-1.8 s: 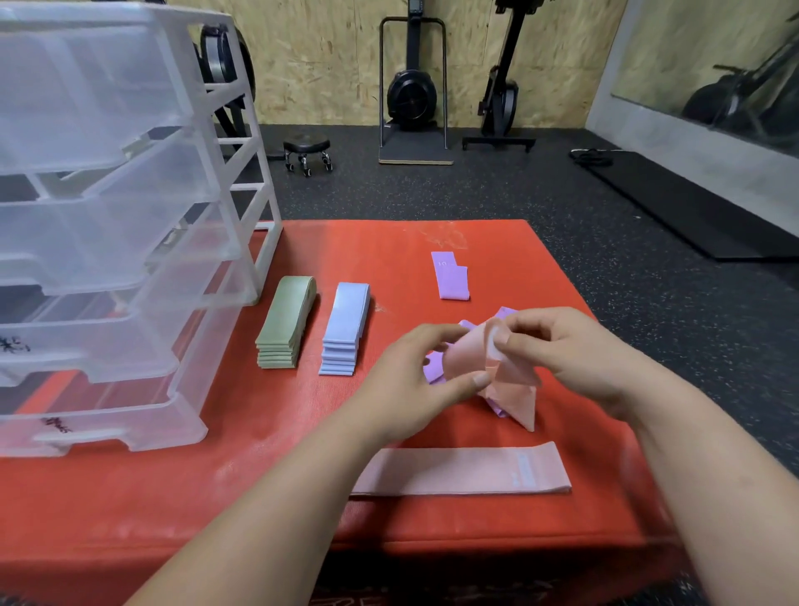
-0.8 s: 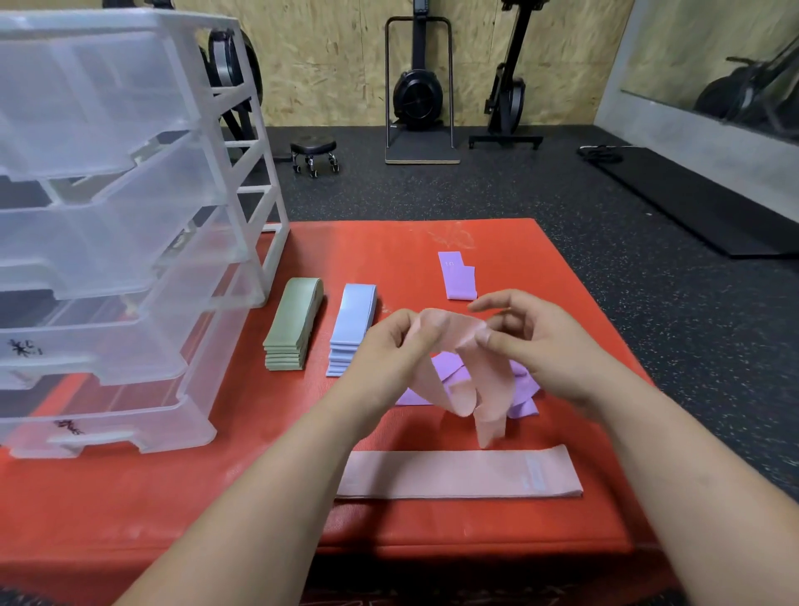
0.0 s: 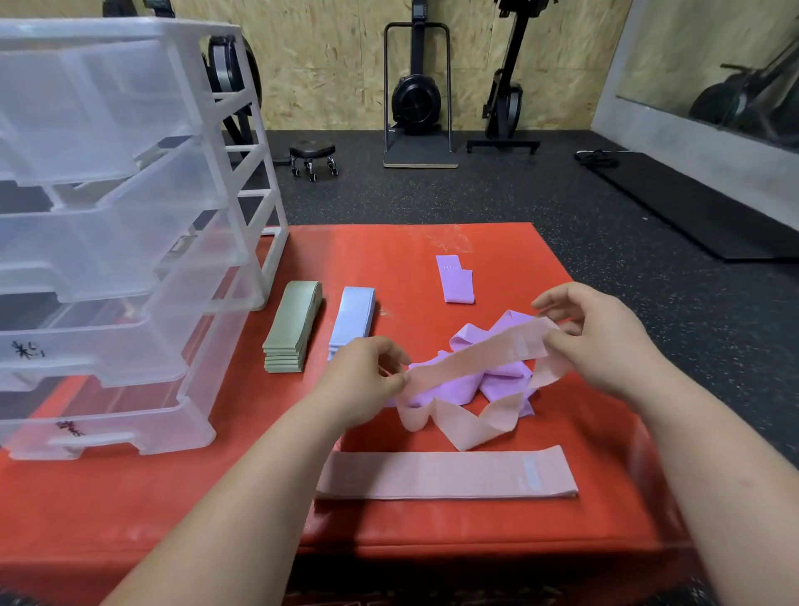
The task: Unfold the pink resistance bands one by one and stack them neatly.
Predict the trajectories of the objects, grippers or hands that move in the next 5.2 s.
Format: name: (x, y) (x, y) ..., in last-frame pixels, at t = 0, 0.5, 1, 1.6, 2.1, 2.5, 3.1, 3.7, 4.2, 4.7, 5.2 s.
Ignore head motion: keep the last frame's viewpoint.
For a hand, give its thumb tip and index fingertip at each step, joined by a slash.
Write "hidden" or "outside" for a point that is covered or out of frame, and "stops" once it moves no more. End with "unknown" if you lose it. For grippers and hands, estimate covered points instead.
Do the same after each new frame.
pink resistance band: (481, 362) (499, 395) (494, 331) (504, 414) (530, 406) (532, 397) (502, 412) (464, 457) (449, 482) (450, 478) (449, 472)
left hand: (400, 378)/(407, 369) (428, 418)/(410, 417) (399, 334)/(406, 343) (436, 417)/(426, 402) (426, 422)/(427, 418) (426, 391)/(421, 395) (369, 418)/(362, 429) (332, 444)/(323, 435) (321, 453)/(323, 438) (347, 462)/(343, 418) (344, 501)/(357, 442)
right hand: (554, 338)/(535, 312) (581, 356)/(558, 327) (594, 333)/(587, 294) (591, 399)/(575, 371) (639, 385)/(622, 362) (637, 381)/(627, 363) (650, 392)/(629, 372) (607, 442)/(599, 421) (574, 461)/(558, 437) (552, 484)/(528, 440) (559, 508)/(531, 461)

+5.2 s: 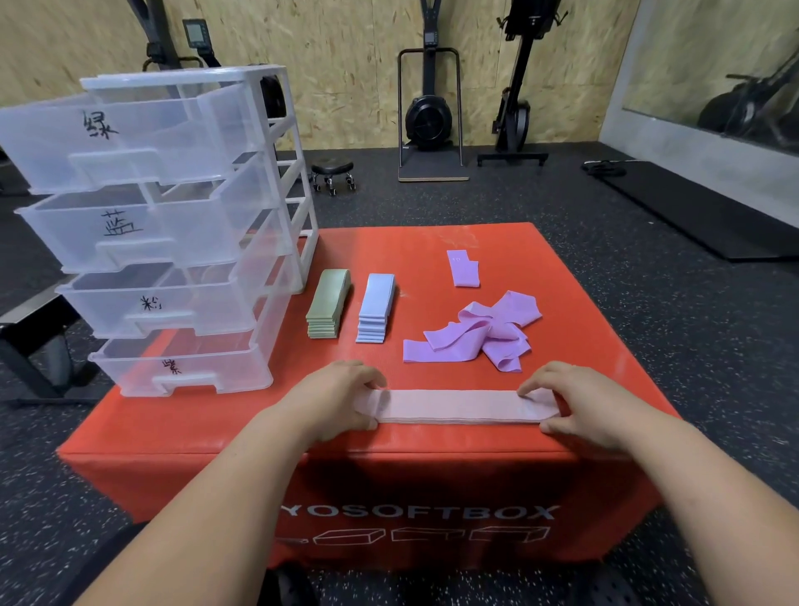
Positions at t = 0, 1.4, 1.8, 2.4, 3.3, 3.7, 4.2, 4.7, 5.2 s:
stack of pink resistance bands: (457, 410) (471, 404) (453, 404) (408, 388) (393, 403) (391, 394) (342, 365) (320, 382) (326, 373)
left hand: (375, 422)/(384, 381) (454, 386)/(453, 375) (470, 376)/(454, 358) (388, 350)/(383, 335) (371, 409)/(373, 372) (385, 426)/(389, 364) (357, 389)/(346, 365) (315, 404)/(298, 375) (323, 395)/(301, 374)
right hand: (545, 432)/(522, 398) (510, 379)/(516, 352) (478, 397)/(479, 342) (426, 415)/(425, 349) (408, 422)/(402, 377) (402, 407)/(387, 362) (356, 362)/(343, 329) (341, 387)/(325, 363) (356, 371)/(333, 355)

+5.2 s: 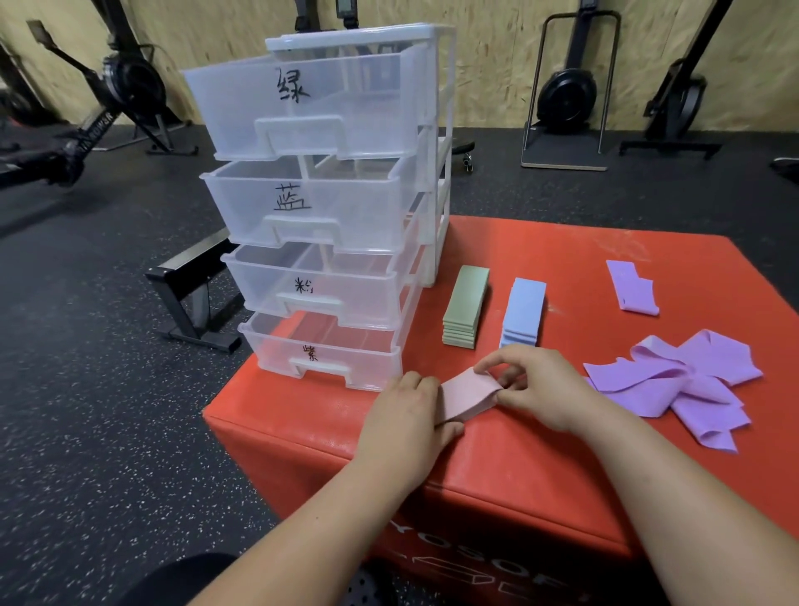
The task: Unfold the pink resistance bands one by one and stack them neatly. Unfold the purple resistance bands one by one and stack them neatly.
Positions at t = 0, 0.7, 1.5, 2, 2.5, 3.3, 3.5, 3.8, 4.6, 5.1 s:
stack of pink resistance bands: (466, 395) (472, 396) (438, 413) stops
purple resistance band: (634, 390) (634, 390) (634, 390) (634, 390) (691, 382) (781, 411) (758, 396) (755, 411) (727, 408) (731, 429)
left hand: (462, 421)/(438, 389) (465, 424)/(441, 381) (605, 439)/(602, 395) (622, 409)/(617, 382) (628, 422)/(623, 380) (664, 352)/(659, 366) (650, 344)/(642, 356) (642, 340)/(634, 354) (592, 321)/(590, 332) (565, 345)/(559, 358)
right hand: (501, 400)/(478, 375) (508, 426)/(492, 378) (653, 463)/(645, 411) (681, 438)/(671, 400) (688, 432)/(679, 406) (757, 393)/(744, 381) (756, 395)/(749, 377) (745, 412)/(748, 407) (776, 458)/(771, 436) outside

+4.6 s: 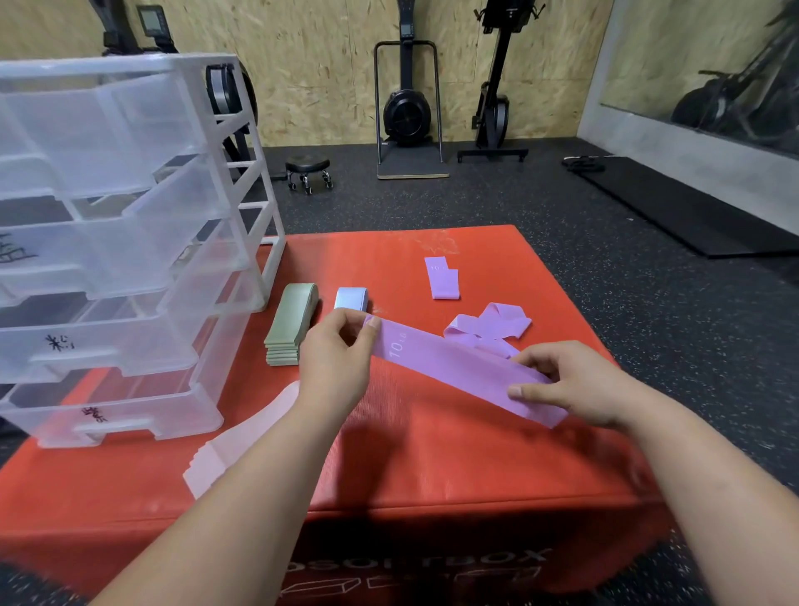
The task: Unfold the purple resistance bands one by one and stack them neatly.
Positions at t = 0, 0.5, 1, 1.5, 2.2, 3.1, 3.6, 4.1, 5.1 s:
purple resistance band: (462, 367) (465, 380) (471, 442) stops
purple resistance band: (481, 345) (481, 345) (481, 345) (481, 345) (432, 319) (427, 338) (439, 338) (469, 337) (492, 361)
left hand: (371, 317)/(372, 327) (351, 344)/(349, 356) (372, 416)/(365, 402) (396, 391)/(386, 374) (423, 355)/(417, 321) (427, 334)/(422, 319) (431, 322)/(437, 305) (451, 318)/(454, 291) (422, 377)/(402, 380)
right hand: (512, 395)/(508, 380) (554, 388)/(555, 387) (556, 440)/(566, 430) (515, 394)/(515, 377) (451, 341)/(449, 333) (457, 318)/(450, 311) (468, 326)/(474, 316) (490, 312)/(490, 280) (584, 342)/(589, 323)

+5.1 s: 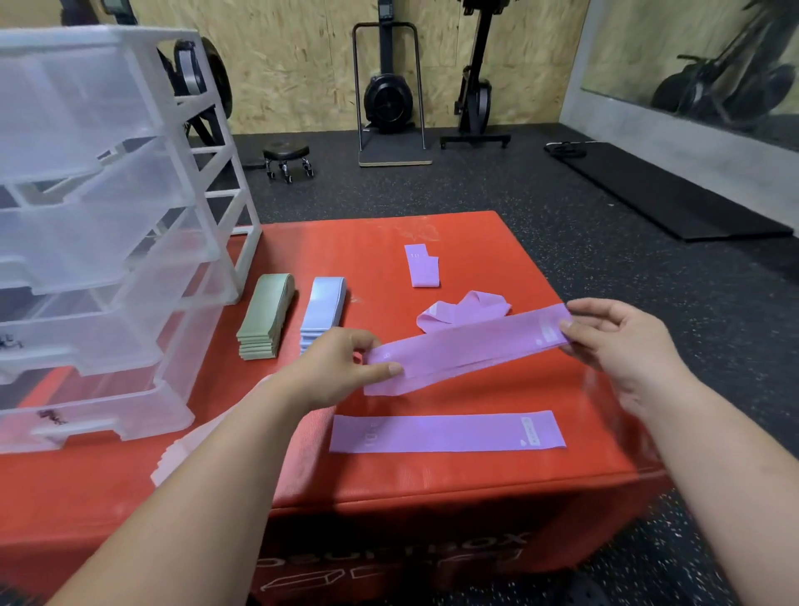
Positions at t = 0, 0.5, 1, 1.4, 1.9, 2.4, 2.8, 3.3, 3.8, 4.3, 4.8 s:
purple resistance band: (467, 349) (447, 378) (448, 403) (445, 429) stops
purple resistance band: (464, 311) (464, 311) (464, 311) (464, 311) (464, 311) (464, 311) (464, 311) (464, 311) (478, 341) (465, 344) (447, 323)
left hand: (399, 367)/(379, 371) (366, 388)/(358, 372) (346, 405)/(348, 383) (341, 418)/(345, 397) (341, 423)/(360, 401) (353, 447)/(364, 402) (380, 423)/(384, 382) (408, 380)/(411, 348) (402, 352)/(403, 333) (418, 368)/(422, 346) (413, 333)/(408, 303)
right hand: (561, 326)/(566, 307) (546, 364)/(542, 351) (556, 384)/(556, 370) (546, 416)/(546, 407) (539, 426)/(536, 413) (543, 455)/(528, 424) (514, 415)/(502, 388) (454, 353)/(451, 341) (523, 335)/(515, 309) (480, 355)/(470, 334) (445, 302)/(439, 297)

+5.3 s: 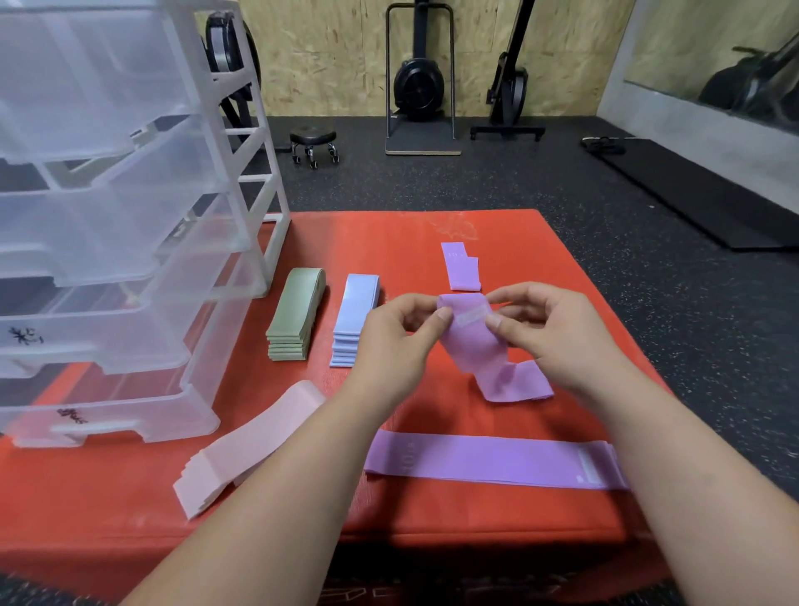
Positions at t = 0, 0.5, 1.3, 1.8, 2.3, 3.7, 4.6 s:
purple resistance band: (484, 350) (485, 359) (499, 326) (550, 306) (520, 338) (509, 336) (474, 379)
left hand: (442, 312)/(443, 314) (442, 312)/(448, 320) (503, 369)/(492, 346) (465, 362)/(448, 364) (435, 348)/(425, 355) (414, 328)/(415, 329) (426, 322)/(429, 321)
right hand: (491, 323)/(488, 301) (492, 321)/(486, 309) (513, 273)/(520, 245) (655, 245)/(675, 232) (611, 298)/(616, 278) (603, 332)/(595, 320) (519, 373)/(533, 360)

